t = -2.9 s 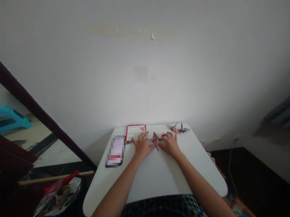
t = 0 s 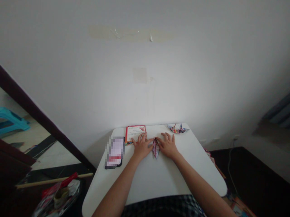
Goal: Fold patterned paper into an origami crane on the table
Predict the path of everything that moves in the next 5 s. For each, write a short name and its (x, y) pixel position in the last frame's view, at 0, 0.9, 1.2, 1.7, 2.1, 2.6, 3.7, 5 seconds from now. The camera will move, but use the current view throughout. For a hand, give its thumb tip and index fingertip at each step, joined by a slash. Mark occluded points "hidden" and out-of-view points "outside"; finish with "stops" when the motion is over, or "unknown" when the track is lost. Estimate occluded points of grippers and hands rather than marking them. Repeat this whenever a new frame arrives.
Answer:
partly folded patterned origami paper: (155, 148) (157, 149) (158, 149) (157, 144) (163, 136) (160, 139) (158, 143) (156, 143)
left hand: (154, 145)/(154, 139) (151, 143)/(153, 140) (151, 144)/(152, 142) (149, 142)/(149, 141) (149, 141)/(149, 137) (150, 142)/(151, 138) (154, 147)/(156, 141) (153, 145)/(154, 141)
right hand: (158, 144)/(156, 137) (158, 146)/(156, 143) (159, 145)/(157, 143) (160, 142)/(160, 141) (165, 136)/(165, 137) (160, 141)/(160, 141) (160, 144)/(157, 140) (159, 143)/(158, 141)

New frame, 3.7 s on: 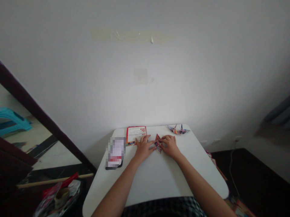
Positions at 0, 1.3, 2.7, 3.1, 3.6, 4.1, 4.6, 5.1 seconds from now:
right hand: (160, 145)/(158, 141) (160, 144)/(158, 142) (161, 148)/(160, 147) (162, 148)/(160, 147) (163, 148)/(159, 146) (163, 147)/(159, 145) (164, 144)/(160, 143) (162, 141)/(160, 141)

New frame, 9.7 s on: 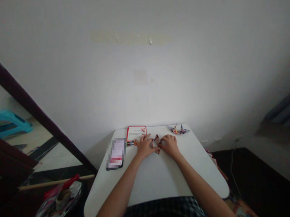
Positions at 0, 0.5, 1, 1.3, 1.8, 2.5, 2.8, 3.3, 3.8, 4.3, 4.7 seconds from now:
left hand: (158, 149)/(154, 141) (158, 150)/(154, 141) (159, 151)/(154, 141) (158, 151)/(155, 141) (158, 152)/(155, 141) (156, 142)/(156, 140) (155, 140)/(155, 140) (155, 140)/(155, 139) (156, 142)/(155, 141) stops

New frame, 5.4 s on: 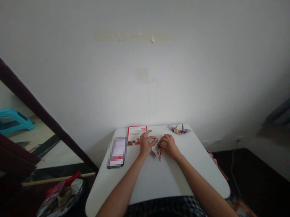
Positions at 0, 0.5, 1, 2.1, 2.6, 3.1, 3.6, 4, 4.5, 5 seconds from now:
partly folded patterned origami paper: (157, 149) (156, 147) (156, 148) (157, 148) (157, 148) (156, 147) (156, 147) (157, 145) stops

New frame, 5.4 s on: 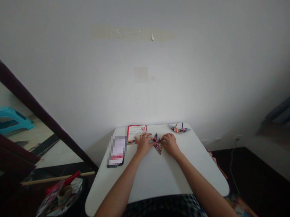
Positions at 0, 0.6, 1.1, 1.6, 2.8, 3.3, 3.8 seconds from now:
right hand: (161, 141)/(161, 141) (161, 142)/(161, 141) (161, 142)/(161, 141) (161, 142)/(161, 141) (157, 146)/(160, 141) (157, 147)/(160, 140) (159, 154)/(160, 141)

